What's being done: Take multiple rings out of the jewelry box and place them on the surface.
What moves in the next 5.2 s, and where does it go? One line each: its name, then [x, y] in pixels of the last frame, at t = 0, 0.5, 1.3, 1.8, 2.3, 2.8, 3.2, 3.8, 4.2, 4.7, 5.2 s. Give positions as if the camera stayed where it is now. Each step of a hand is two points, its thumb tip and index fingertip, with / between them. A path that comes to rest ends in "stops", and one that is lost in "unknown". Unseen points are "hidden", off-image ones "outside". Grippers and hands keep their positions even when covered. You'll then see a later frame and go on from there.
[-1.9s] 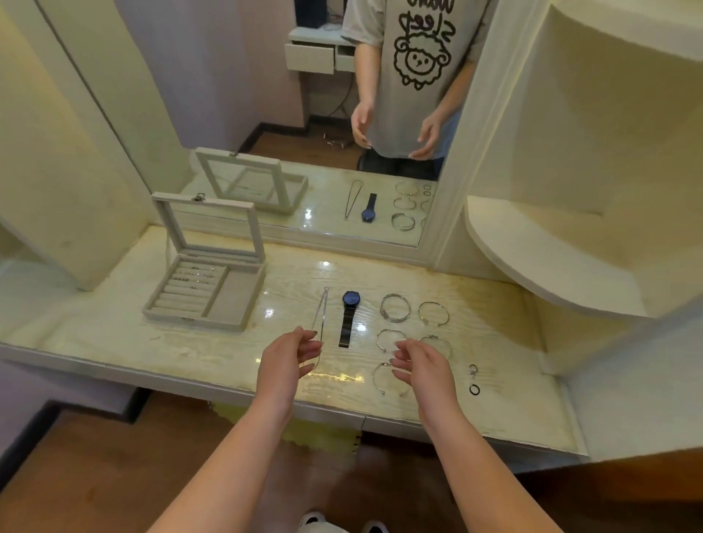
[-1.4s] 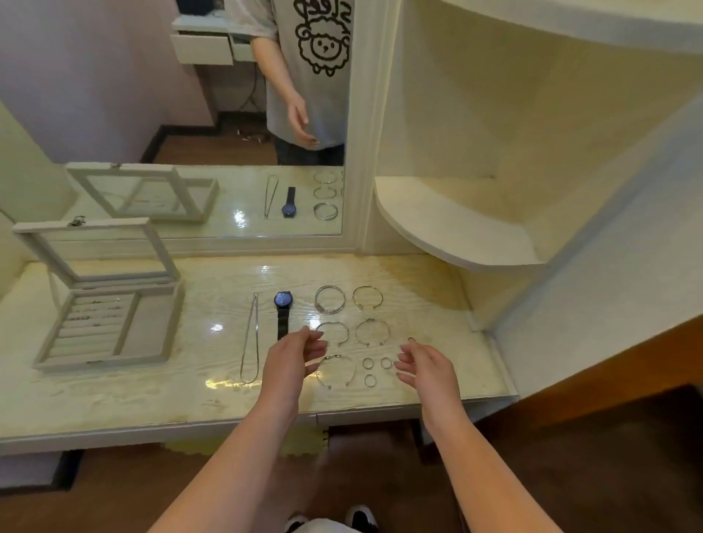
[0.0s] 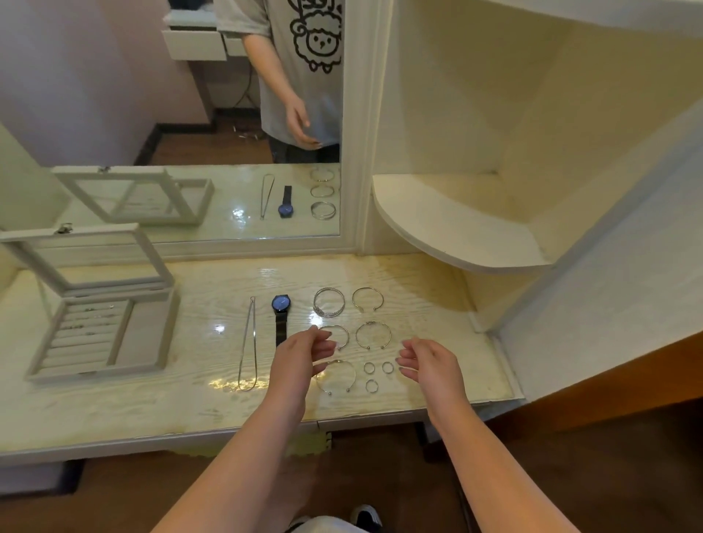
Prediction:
black ring: [419, 365] [419, 365] [419, 365] [419, 363] [356, 332] [249, 347] [132, 340] [66, 326] [69, 308] [75, 311] [76, 311]
left hand: [314, 329]/[331, 336] [371, 329]/[388, 348] [399, 330]/[412, 353] [392, 333]/[409, 348] [351, 336]/[351, 334] [242, 351]/[245, 348] [124, 345]/[123, 341] [54, 334]/[52, 330] [18, 348]/[19, 341] [18, 344]/[24, 340] [23, 339]/[31, 336]
right hand: [414, 339]/[402, 344] [454, 351]/[443, 350] [436, 352]/[426, 353] [421, 361]/[421, 352] [358, 332]/[361, 323] [248, 350]/[250, 342] [131, 343]/[130, 340] [69, 324]/[61, 325] [71, 305]/[65, 307] [76, 303]/[76, 309] [76, 309]/[78, 313]

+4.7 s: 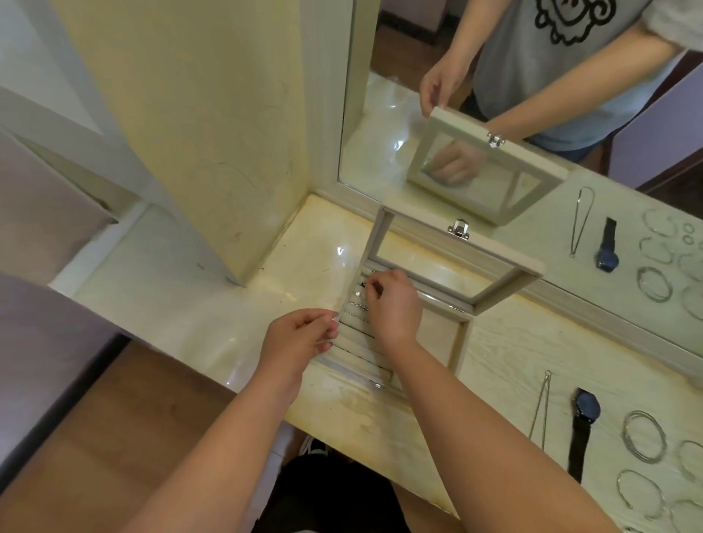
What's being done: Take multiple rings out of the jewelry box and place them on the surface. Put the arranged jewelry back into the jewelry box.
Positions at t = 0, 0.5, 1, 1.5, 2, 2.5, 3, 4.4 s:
thin open silver bangle: [640, 493] [640, 493] [640, 493] [640, 493] [640, 493] [640, 493] [640, 493] [607, 460]
left hand: [330, 317]/[335, 315] [335, 312]/[340, 311] [367, 299]/[380, 303] [510, 374]/[522, 389] [596, 451]/[604, 461] [672, 502]/[676, 504] [674, 491]/[678, 497] [594, 451]/[603, 448]
right hand: [374, 282]/[367, 283] [372, 287]/[365, 288] [464, 320]/[443, 322] [625, 464]/[596, 449] outside outside outside [642, 480]/[642, 464]

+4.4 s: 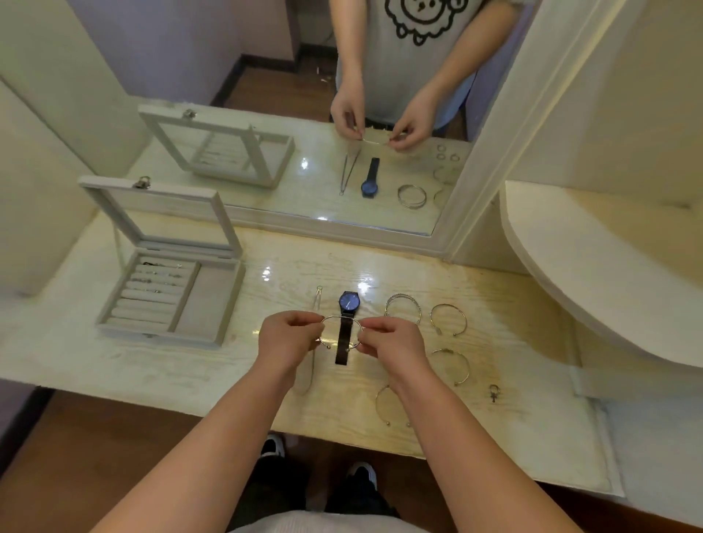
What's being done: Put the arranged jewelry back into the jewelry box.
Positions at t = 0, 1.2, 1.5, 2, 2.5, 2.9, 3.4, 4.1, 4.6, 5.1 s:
thin open silver bangle: [341, 332] [212, 279] [214, 280] stops
left hand: [320, 326]/[322, 320] [195, 272]/[195, 272] [199, 271]/[202, 274] [203, 269]/[207, 268] [198, 254]/[207, 260] [280, 294]/[292, 302] [355, 313]/[370, 322] [377, 282]/[386, 295] [381, 278]/[386, 288] [391, 300]/[386, 281]
right hand: [360, 336]/[359, 324] [233, 269]/[229, 276] [235, 266]/[237, 275] [242, 276]/[240, 281] [260, 273]/[253, 274] [332, 309]/[323, 310] [424, 331]/[415, 334] [443, 309]/[430, 311] [439, 298]/[426, 307] [441, 299]/[427, 306]

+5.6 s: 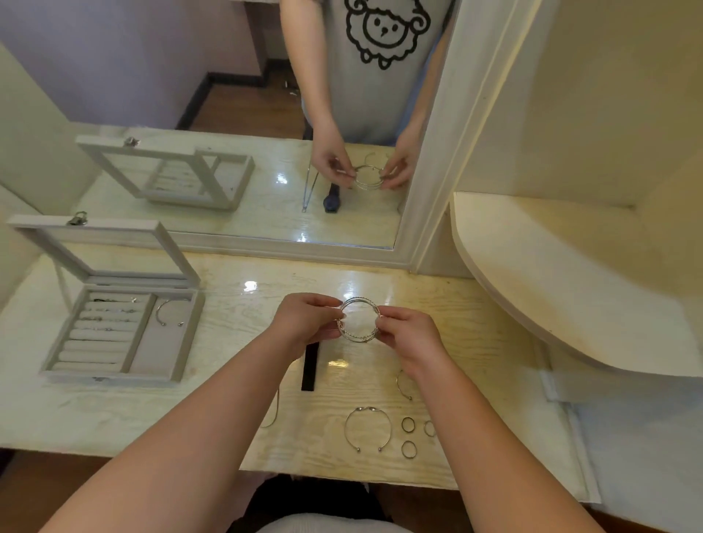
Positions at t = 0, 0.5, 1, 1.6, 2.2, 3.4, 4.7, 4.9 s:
multi-band silver bangle: [359, 320] [292, 327] [184, 324] [164, 308] [165, 310] [167, 316] stops
left hand: [342, 318]/[340, 307] [270, 331]/[269, 323] [158, 323]/[159, 317] [133, 305]/[149, 299] [125, 305]/[147, 293] [143, 297]/[158, 297] [366, 350]/[383, 361] [371, 347]/[386, 365]
right hand: [374, 324]/[373, 311] [306, 327]/[302, 316] [196, 320]/[196, 313] [180, 308]/[159, 299] [181, 309]/[171, 314] [196, 304]/[193, 302] [465, 382]/[457, 380] [457, 388]/[443, 394]

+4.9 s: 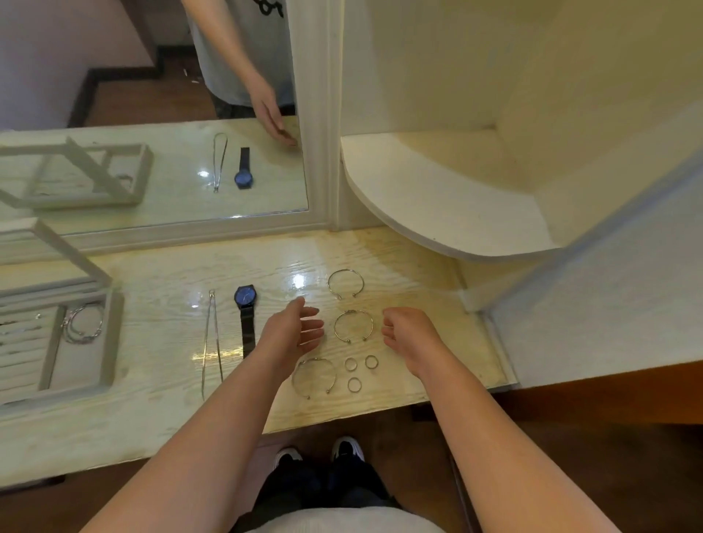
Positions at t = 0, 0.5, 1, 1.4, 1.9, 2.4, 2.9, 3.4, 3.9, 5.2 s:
open silver bangle with ball ends: [354, 326] [354, 326] [330, 318] [277, 314] [162, 325] [66, 332] [74, 321] [83, 319] stops
left hand: [302, 302]/[319, 315] [314, 317]/[325, 318] [310, 324]/[311, 314] [253, 322]/[252, 314] [139, 335]/[134, 326] [47, 339]/[45, 335] [52, 320]/[59, 315] [64, 318]/[69, 308] [43, 299]/[44, 302] [319, 319]/[335, 333]
right hand: [386, 320]/[376, 329] [371, 326]/[371, 320] [351, 320]/[350, 311] [295, 313]/[293, 307] [184, 322]/[180, 315] [88, 325]/[84, 323] [95, 313]/[98, 311] [105, 307]/[111, 310] [117, 299]/[125, 292] [376, 323]/[369, 325]

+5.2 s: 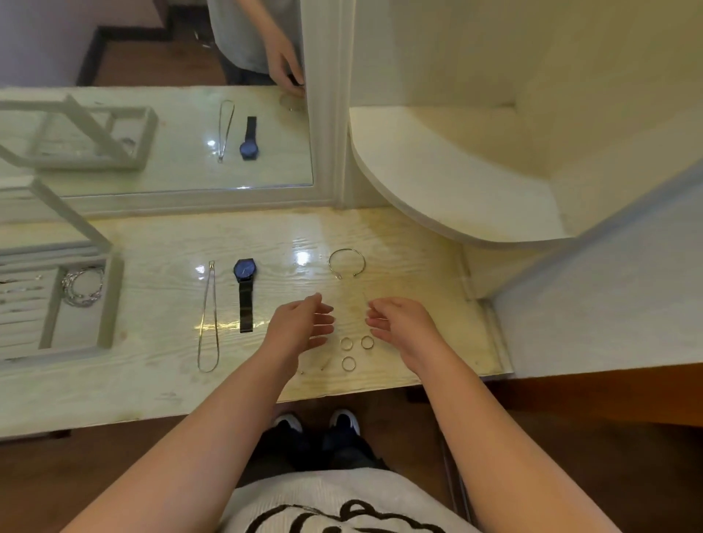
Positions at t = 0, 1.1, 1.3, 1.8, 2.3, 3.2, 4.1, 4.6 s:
silver ring: [367, 342] [367, 342] [372, 335] [356, 313] [265, 310] outside outside outside
left hand: [317, 296]/[332, 312] [348, 294]/[362, 320] [350, 298]/[364, 319] [354, 312]/[351, 311] [259, 312]/[259, 308] outside outside outside
right hand: [374, 304]/[367, 305] [381, 331]/[378, 332] [375, 334]/[374, 330] [356, 312]/[358, 310] [265, 311]/[265, 308] outside outside outside

